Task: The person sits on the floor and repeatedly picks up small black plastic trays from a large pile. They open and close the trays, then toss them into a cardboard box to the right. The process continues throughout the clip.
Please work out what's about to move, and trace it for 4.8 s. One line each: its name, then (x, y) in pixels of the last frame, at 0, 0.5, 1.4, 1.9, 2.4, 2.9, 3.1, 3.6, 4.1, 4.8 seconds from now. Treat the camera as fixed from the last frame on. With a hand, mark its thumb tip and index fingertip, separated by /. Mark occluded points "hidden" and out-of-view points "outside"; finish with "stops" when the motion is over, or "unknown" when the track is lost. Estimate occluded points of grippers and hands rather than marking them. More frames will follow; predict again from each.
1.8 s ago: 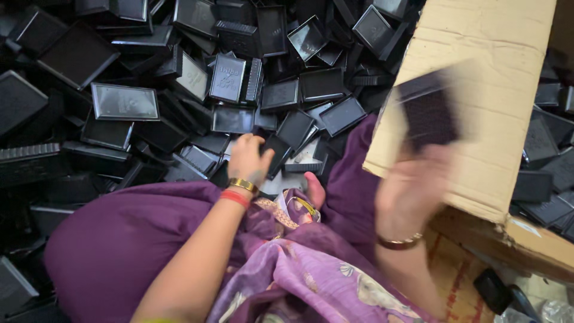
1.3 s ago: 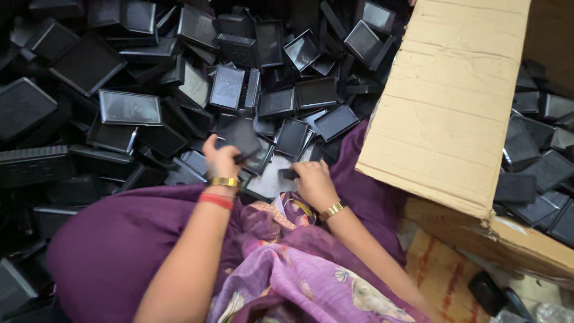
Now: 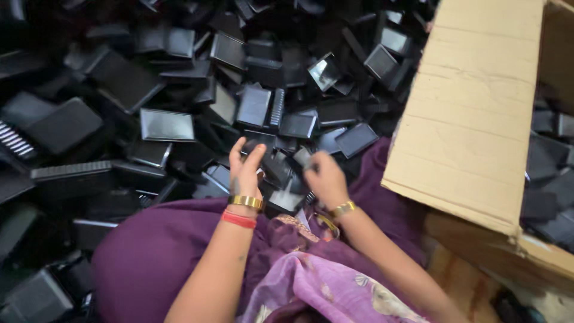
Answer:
black plastic tray: (258, 148) (311, 183) (319, 181) hidden hidden hidden hidden hidden hidden hidden
black plastic tray: (303, 160) (329, 172) (322, 178) hidden hidden hidden hidden hidden hidden hidden
ribbed black plastic tray: (289, 188) (289, 188) (289, 188) (295, 194) (301, 200) (292, 178) (300, 174) (335, 191) (410, 134) hidden
black plastic tray: hidden (261, 145) (261, 145) (261, 149) (270, 147) (285, 171) (294, 171) (336, 193) (410, 134) hidden
ribbed black plastic tray: hidden hidden hidden hidden hidden (257, 145) (257, 145) (257, 145) (254, 148) (229, 144)
left hand: (262, 146)/(244, 137) (309, 179)/(305, 155) (295, 163)/(291, 163) (276, 169)/(266, 154) (237, 145)/(263, 127) (279, 160)/(275, 149) (289, 167)/(282, 152) (334, 227)/(325, 205) (264, 168)/(253, 158) (199, 140)/(225, 123)
right hand: (306, 167)/(310, 157) (337, 190)/(336, 171) (330, 191)/(333, 188) (310, 173)/(309, 168) (298, 198)/(304, 185) (295, 204)/(296, 169) (306, 180)/(302, 162) (361, 159)/(346, 169) (424, 150)/(413, 139) (278, 176)/(297, 167)

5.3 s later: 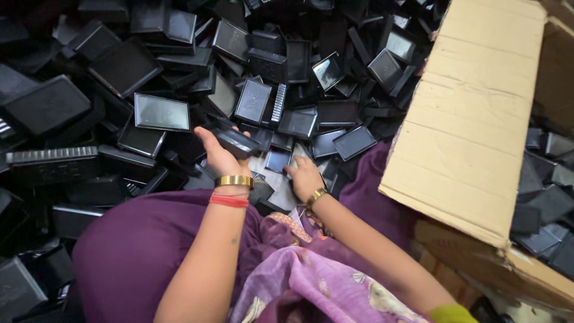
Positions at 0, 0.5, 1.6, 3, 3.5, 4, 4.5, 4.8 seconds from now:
ribbed black plastic tray: (235, 142) (284, 175) (296, 171) hidden hidden hidden hidden hidden
black plastic tray: (278, 161) (316, 182) (296, 176) hidden hidden hidden hidden hidden
ribbed black plastic tray: hidden hidden hidden (296, 166) (298, 169) (310, 161) (299, 162) (294, 167)
black plastic tray: hidden hidden hidden hidden (263, 161) (263, 162) (290, 164) (291, 170)
left hand: (195, 131)/(222, 127) (283, 151)/(293, 156) (293, 170)/(285, 161) (267, 160)/(269, 155) (265, 171)/(259, 158) (261, 164)/(259, 155) (303, 171)/(272, 146) (303, 160)/(278, 139)
right hand: (290, 169)/(280, 163) (326, 164)/(318, 162) (307, 184)/(314, 170) (292, 187)/(301, 170) (303, 180)/(300, 162) (311, 169)/(316, 151) (311, 170)/(303, 156) (297, 184)/(299, 172)

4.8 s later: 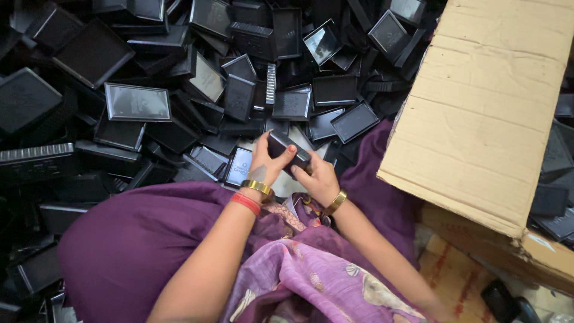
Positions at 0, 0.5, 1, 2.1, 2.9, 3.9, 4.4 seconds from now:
black plastic tray: (239, 167) (250, 160) (261, 155) (251, 133) (290, 157) (277, 154) hidden
ribbed black plastic tray: hidden (332, 154) (332, 154) (332, 152) (306, 154) (274, 153) (296, 147)
left hand: (298, 144)/(271, 122) (245, 150)/(240, 146) (272, 169)/(250, 142) (261, 138)/(228, 111) (284, 157)/(289, 136) (233, 128)/(241, 132) (245, 156)/(240, 143)
right hand: (293, 169)/(295, 156) (390, 136)/(392, 121) (277, 196)/(286, 191) (331, 161)/(336, 146) (294, 179)/(315, 147) (285, 164)/(290, 162) (241, 187)/(241, 182)

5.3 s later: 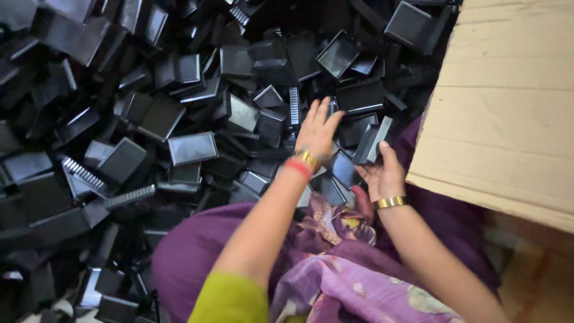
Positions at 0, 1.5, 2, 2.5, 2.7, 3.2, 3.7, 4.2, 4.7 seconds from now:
ribbed black plastic tray: (372, 142) (334, 162) (324, 164) hidden hidden hidden hidden hidden hidden
black plastic tray: hidden (327, 151) (327, 151) (327, 151) (332, 154) (319, 176) (318, 172) (312, 172) (432, 107)
black plastic tray: hidden (271, 125) (271, 125) (279, 116) (276, 119) (310, 174) (314, 175) (312, 175) (447, 101)
left hand: (326, 134)/(340, 111) (324, 175)/(307, 138) (313, 163)/(311, 155) (290, 128)/(272, 102) (289, 128)/(266, 105) (315, 179)/(305, 150) (316, 183)/(301, 143) (321, 186)/(304, 144) (314, 168)/(302, 154)
right hand: (382, 144)/(372, 144) (350, 166)/(339, 158) (333, 182)/(336, 165) (371, 149)/(369, 140) (329, 161)/(353, 135) (328, 192)/(325, 166) (338, 177)/(331, 162) (334, 177)/(327, 162) (457, 125)/(455, 115)

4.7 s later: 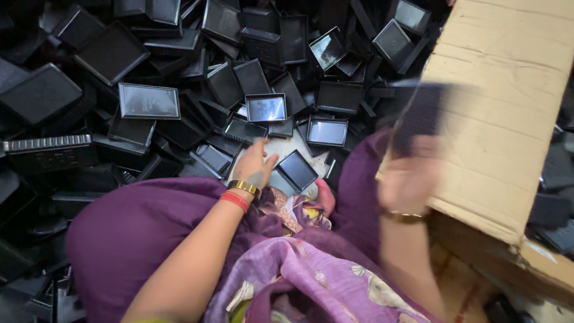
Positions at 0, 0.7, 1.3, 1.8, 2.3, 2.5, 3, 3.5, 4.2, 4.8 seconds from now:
black plastic tray: (280, 183) (274, 177) (322, 154) (318, 156) (301, 155) (296, 157) (473, 115) hidden hidden hidden
black plastic tray: hidden hidden hidden (264, 173) (289, 166) (290, 167) (473, 115) hidden hidden hidden
ribbed black plastic tray: (297, 170) (297, 170) (297, 170) (297, 170) (297, 170) (297, 170) (297, 170) (296, 169) (319, 149) (320, 150)
black plastic tray: hidden hidden hidden hidden hidden hidden hidden hidden (282, 164) (264, 159)
left hand: (276, 158)/(266, 141) (262, 165)/(258, 157) (258, 152)/(256, 144) (272, 167)/(254, 144) (287, 166)/(270, 127) (295, 170)/(282, 132) (247, 148)/(239, 144) (282, 155)/(281, 160) (281, 155)/(280, 150) (274, 166)/(261, 148)
right hand: (420, 140)/(419, 131) (283, 184)/(291, 166) (351, 141)/(319, 128) (333, 145)/(311, 147) (312, 164)/(304, 148) (303, 170)/(300, 147) (429, 151)/(428, 127) (288, 193)/(305, 141) (306, 160)/(331, 136) (319, 152)/(333, 136)

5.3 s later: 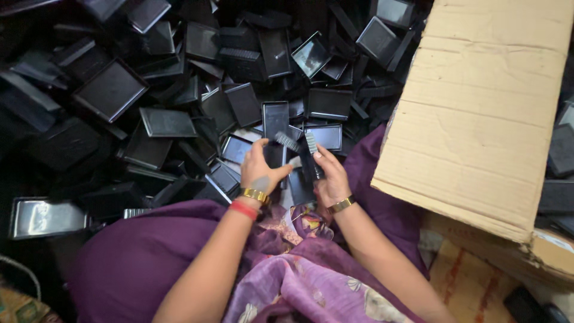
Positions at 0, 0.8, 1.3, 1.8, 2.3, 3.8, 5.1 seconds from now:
ribbed black plastic tray: (313, 154) (296, 157) (297, 166) (486, 108) hidden hidden hidden
black plastic tray: (274, 155) (280, 153) (291, 168) (486, 109) hidden hidden hidden
ribbed black plastic tray: hidden hidden hidden (300, 183) (293, 176) (313, 148) (296, 163)
black plastic tray: hidden hidden hidden (267, 146) (288, 157) (283, 166) (290, 167)
left hand: (288, 169)/(268, 145) (292, 159)/(273, 141) (303, 164)/(281, 145) (269, 149)/(254, 138) (271, 161)/(267, 148) (292, 180)/(268, 150) (274, 143)/(272, 137)
right hand: (317, 156)/(312, 144) (307, 169)/(302, 150) (298, 187)/(297, 160) (421, 151)/(397, 139) (288, 188)/(302, 159) (308, 156)/(322, 140) (302, 181)/(306, 163)

